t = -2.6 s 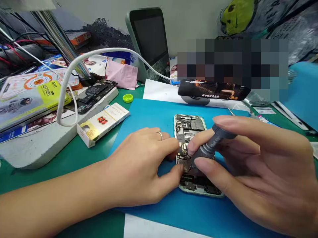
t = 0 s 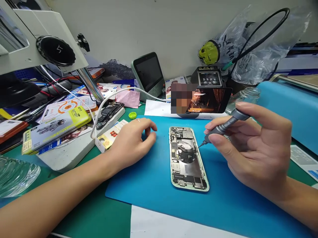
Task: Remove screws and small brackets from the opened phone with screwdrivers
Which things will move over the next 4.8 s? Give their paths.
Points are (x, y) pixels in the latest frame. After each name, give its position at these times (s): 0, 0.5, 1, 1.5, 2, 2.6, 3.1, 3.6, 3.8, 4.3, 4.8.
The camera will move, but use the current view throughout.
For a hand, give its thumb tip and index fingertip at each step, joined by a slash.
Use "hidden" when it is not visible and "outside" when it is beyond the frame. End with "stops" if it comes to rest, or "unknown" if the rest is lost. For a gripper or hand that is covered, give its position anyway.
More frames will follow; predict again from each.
dark gray precision screwdriver: (223, 128) (210, 136) (185, 138) (187, 137) (201, 155) (201, 151) (206, 131) stops
left hand: (154, 132)/(156, 133) (159, 136)/(164, 133) (156, 131)/(163, 131) (164, 139)/(168, 130) (180, 148)/(186, 143) (185, 153)/(188, 149) (182, 153)/(184, 140) (177, 146)/(179, 144) (176, 146)/(178, 146) (177, 146)/(177, 146) (175, 146)/(174, 145)
right hand: (209, 134)/(231, 105) (206, 141)/(225, 125) (189, 142)/(190, 141) (192, 143)/(192, 142) (196, 160)/(200, 137) (197, 158)/(215, 127) (201, 137)/(219, 110) (199, 134)/(214, 107) (199, 133)/(214, 108) (199, 133)/(214, 107) (197, 133)/(213, 105)

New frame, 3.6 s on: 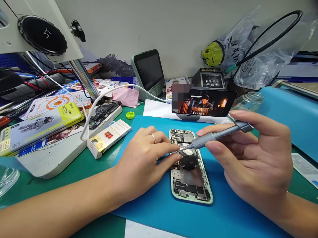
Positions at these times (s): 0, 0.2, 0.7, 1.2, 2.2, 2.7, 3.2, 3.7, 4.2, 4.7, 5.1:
dark gray precision screwdriver: (212, 138) (213, 137) (214, 136) (213, 137) (201, 149) (201, 152) (206, 162) (233, 131) (251, 157) (258, 181) (247, 169)
right hand: (205, 140)/(229, 112) (206, 139)/(229, 113) (206, 139)/(228, 112) (203, 139)/(227, 110) (198, 161)/(208, 126) (195, 161)/(203, 130) (198, 167)/(225, 149) unknown

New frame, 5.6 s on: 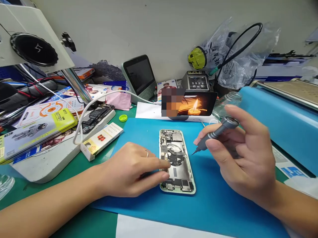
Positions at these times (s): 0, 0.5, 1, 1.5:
dark gray precision screwdriver: (213, 136) (231, 127) (224, 135) (214, 145)
right hand: (209, 139)/(226, 105) (218, 120)/(211, 119) (211, 142)/(207, 117) (206, 147)/(245, 93)

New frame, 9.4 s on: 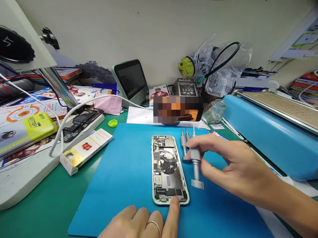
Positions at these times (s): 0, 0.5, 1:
light gray precision screwdriver: (196, 159) (234, 132) (238, 165)
right hand: (198, 153)/(186, 148) (227, 131)/(222, 135) (215, 161)/(211, 145)

